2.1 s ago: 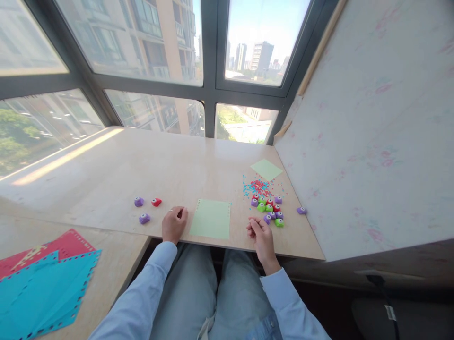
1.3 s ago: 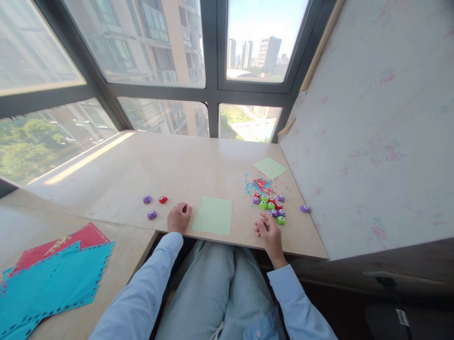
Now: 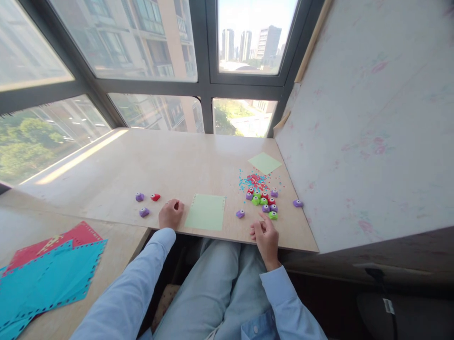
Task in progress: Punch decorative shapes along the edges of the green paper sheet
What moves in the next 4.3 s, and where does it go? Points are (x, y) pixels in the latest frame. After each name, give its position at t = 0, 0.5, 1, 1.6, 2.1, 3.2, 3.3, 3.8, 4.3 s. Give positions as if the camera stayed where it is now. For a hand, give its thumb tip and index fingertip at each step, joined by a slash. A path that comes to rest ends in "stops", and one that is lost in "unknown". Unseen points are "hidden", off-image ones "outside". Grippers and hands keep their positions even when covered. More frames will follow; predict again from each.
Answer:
purple craft punch: (240, 214) (227, 214) (223, 214) (235, 209) (255, 208) stops
lime green craft punch: (255, 200) (255, 200) (255, 200) (255, 200) (255, 200) (230, 210) (230, 210) (234, 210) (223, 210)
left hand: (179, 203)/(181, 206) (179, 203)/(180, 206) (179, 203)/(181, 207) (179, 203)/(180, 207) (179, 204)/(181, 207) (185, 205)/(186, 206) (186, 205)/(187, 205) (193, 208)/(193, 202) (189, 207)/(191, 204)
right hand: (256, 219)/(257, 213) (248, 220)/(251, 211) (222, 214)/(223, 212) (235, 207)/(235, 204) (251, 209)/(261, 198) (231, 211)/(231, 208) (231, 211)/(232, 208) (234, 212)/(235, 209) (225, 207)/(224, 205)

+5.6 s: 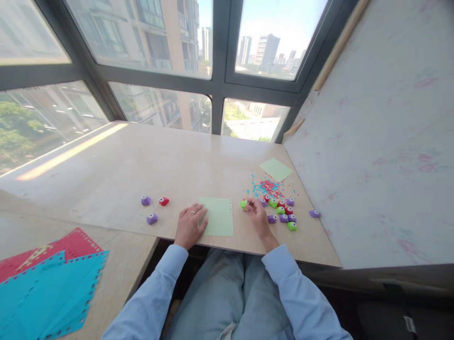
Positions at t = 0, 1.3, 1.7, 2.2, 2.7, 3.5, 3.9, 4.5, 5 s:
lime green craft punch: (245, 204) (239, 208) stops
left hand: (206, 216)/(208, 211) (228, 251)/(232, 233) (227, 249)/(231, 234) (221, 230)/(226, 227) (225, 232)/(230, 230) (224, 229)/(231, 225) stops
right hand: (246, 204)/(246, 202) (241, 208)/(238, 205) stops

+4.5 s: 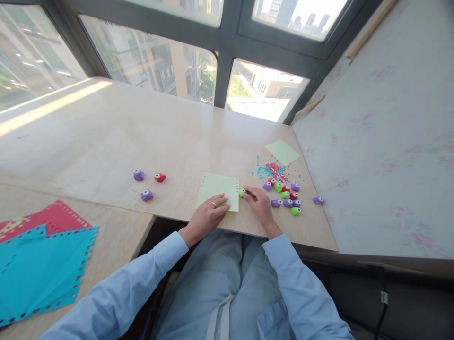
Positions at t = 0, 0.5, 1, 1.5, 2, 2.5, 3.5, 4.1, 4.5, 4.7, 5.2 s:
left hand: (225, 211)/(231, 209) (226, 211)/(231, 208) (226, 213)/(231, 209) (225, 211)/(231, 207) (225, 210)/(232, 206) (226, 211)/(232, 207) (234, 219)/(236, 205) (234, 225)/(237, 213) stops

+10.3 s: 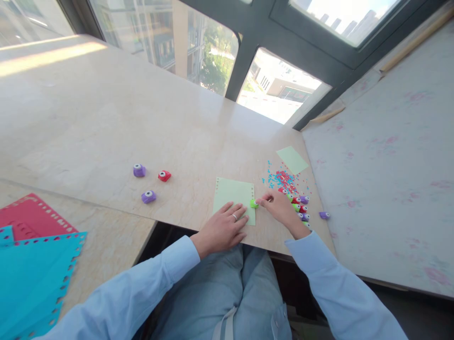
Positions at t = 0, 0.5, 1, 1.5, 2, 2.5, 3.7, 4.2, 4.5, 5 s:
light green paper sheet with punched edges: (234, 200) (234, 200) (234, 200) (234, 200) (234, 200) (234, 200) (237, 204) (233, 213) (238, 215) (237, 206)
lime green craft punch: (253, 204) (266, 197) (280, 207) (265, 212) (245, 221) (209, 184) (215, 194) stops
left hand: (245, 236)/(248, 220) (245, 235)/(247, 220) (244, 235)/(247, 220) (253, 219)/(253, 205) (251, 217)/(248, 217) (210, 189)/(214, 181) (214, 199)/(221, 192) stops
right hand: (257, 200)/(261, 203) (265, 197)/(262, 195) (284, 205)/(280, 204) (272, 214)/(270, 211) (250, 224)/(249, 220) (261, 222)/(258, 219) (257, 197)/(258, 191) (247, 200)/(246, 192) (258, 202)/(253, 198) (253, 201)/(250, 199)

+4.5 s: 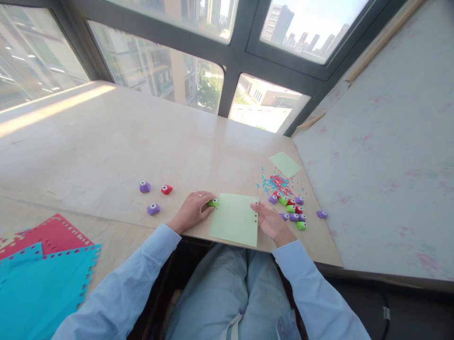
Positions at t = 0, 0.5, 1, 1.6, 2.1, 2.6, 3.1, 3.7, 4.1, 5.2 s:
light green paper sheet with punched edges: (235, 219) (235, 211) (231, 211) (234, 205) stops
left hand: (212, 207)/(218, 201) (210, 207)/(218, 200) (211, 206)/(216, 196) (213, 209)/(213, 199) (215, 205)/(215, 199) (213, 205)/(217, 199) (213, 204)/(217, 198) (213, 206)/(218, 199) (213, 206)/(217, 199) (215, 201)/(203, 208)
right hand: (251, 205)/(248, 203) (249, 205)/(247, 204) (241, 201)/(241, 203) (240, 191)/(241, 194) (242, 194)/(242, 197) (244, 193)/(244, 195) (244, 193)/(244, 195) (245, 193)/(244, 195) (245, 193)/(244, 192) (256, 203)/(253, 201)

